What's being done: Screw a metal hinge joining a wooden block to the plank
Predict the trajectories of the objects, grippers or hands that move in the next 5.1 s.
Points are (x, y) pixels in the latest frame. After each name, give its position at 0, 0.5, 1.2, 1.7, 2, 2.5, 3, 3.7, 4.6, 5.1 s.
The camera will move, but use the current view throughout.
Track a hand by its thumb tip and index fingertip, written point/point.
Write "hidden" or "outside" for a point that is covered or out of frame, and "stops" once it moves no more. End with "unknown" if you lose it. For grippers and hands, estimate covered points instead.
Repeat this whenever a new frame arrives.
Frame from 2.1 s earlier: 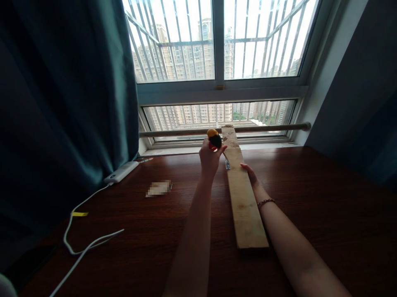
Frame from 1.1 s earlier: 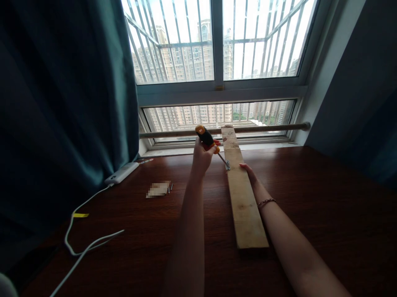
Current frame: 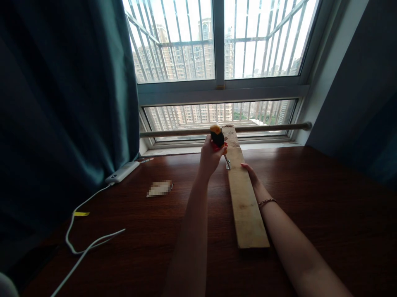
yellow and black screwdriver: (220, 144) (222, 143) (225, 212) (223, 233) (224, 219) (271, 182) (270, 185) (270, 188) (269, 187) (274, 188)
left hand: (229, 149)/(221, 141) (231, 148)/(223, 141) (233, 191)/(240, 200) (230, 210)/(236, 223) (223, 204)/(235, 219) (224, 204)/(232, 213) (226, 206)/(232, 213) (227, 208)/(232, 214) unknown
right hand: (242, 165)/(231, 170) (242, 165)/(230, 170) (252, 176)/(245, 167) (248, 230)/(233, 213) (244, 222)/(238, 209) (268, 191)/(272, 193) (267, 193)/(272, 196) (268, 196)/(275, 197) (266, 190)/(274, 184) (228, 170)/(228, 167)

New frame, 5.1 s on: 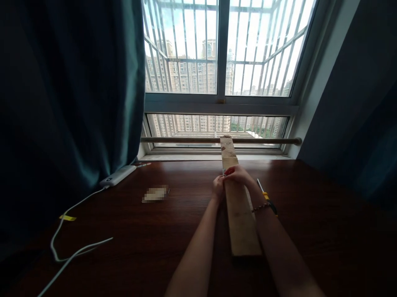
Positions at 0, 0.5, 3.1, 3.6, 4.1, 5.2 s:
small metal screws: hidden hidden hidden (233, 163) (234, 163) (196, 202)
right hand: (225, 178)/(225, 175) (227, 177)/(226, 175) (225, 168)/(227, 167) (233, 162)/(234, 161) (234, 162)/(235, 162) (194, 202)/(194, 202)

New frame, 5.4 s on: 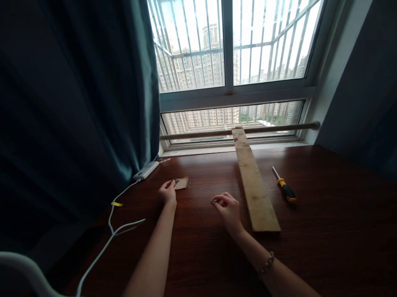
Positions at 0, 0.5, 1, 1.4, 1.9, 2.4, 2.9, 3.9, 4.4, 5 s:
small metal screws: (213, 200) (210, 205) (210, 203) (215, 198) (224, 191) (222, 191) (220, 189) (192, 184) stops
right hand: (212, 201)/(212, 201) (210, 205)/(209, 206) (211, 204)/(210, 204) (216, 197)/(216, 196) (224, 191)/(225, 192) (222, 192)/(222, 189) (221, 192)/(223, 187) (220, 193)/(220, 193) stops

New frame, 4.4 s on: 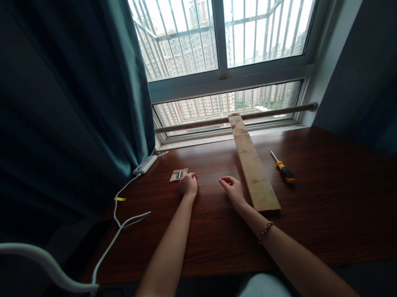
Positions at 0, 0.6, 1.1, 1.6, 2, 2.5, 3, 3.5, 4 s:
left hand: (194, 176)/(196, 174) (196, 176)/(195, 174) (196, 175)/(194, 174) (196, 174)/(195, 172) (213, 177)/(212, 181) unknown
right hand: (220, 180)/(221, 180) (220, 180)/(220, 180) (220, 180)/(220, 181) (221, 179)/(221, 181) (224, 177)/(223, 187) (271, 169)/(268, 171) (266, 172)/(265, 182) (268, 174)/(263, 180) (270, 170)/(263, 179)

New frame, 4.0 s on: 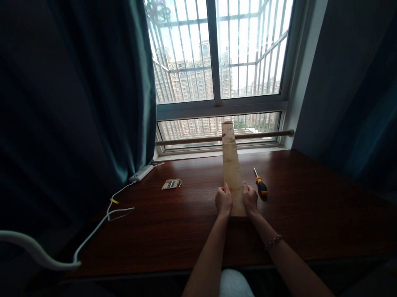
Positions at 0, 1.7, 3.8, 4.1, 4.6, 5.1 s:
yellow and black screwdriver: (259, 181) (238, 174) (190, 178) (185, 182) stops
long wooden plank: (233, 169) hidden (155, 177) stops
right hand: (245, 182)/(240, 190) (247, 181)/(245, 177) (229, 190)/(230, 185) stops

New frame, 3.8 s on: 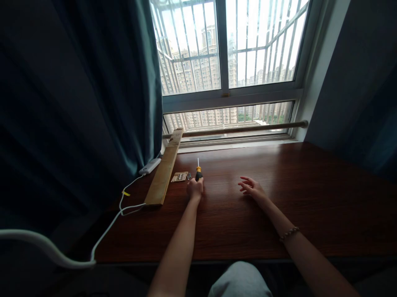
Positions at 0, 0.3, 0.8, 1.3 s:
left hand: (201, 177)/(200, 182) (199, 181)/(195, 184) (198, 182)/(192, 183) (199, 182)/(191, 182)

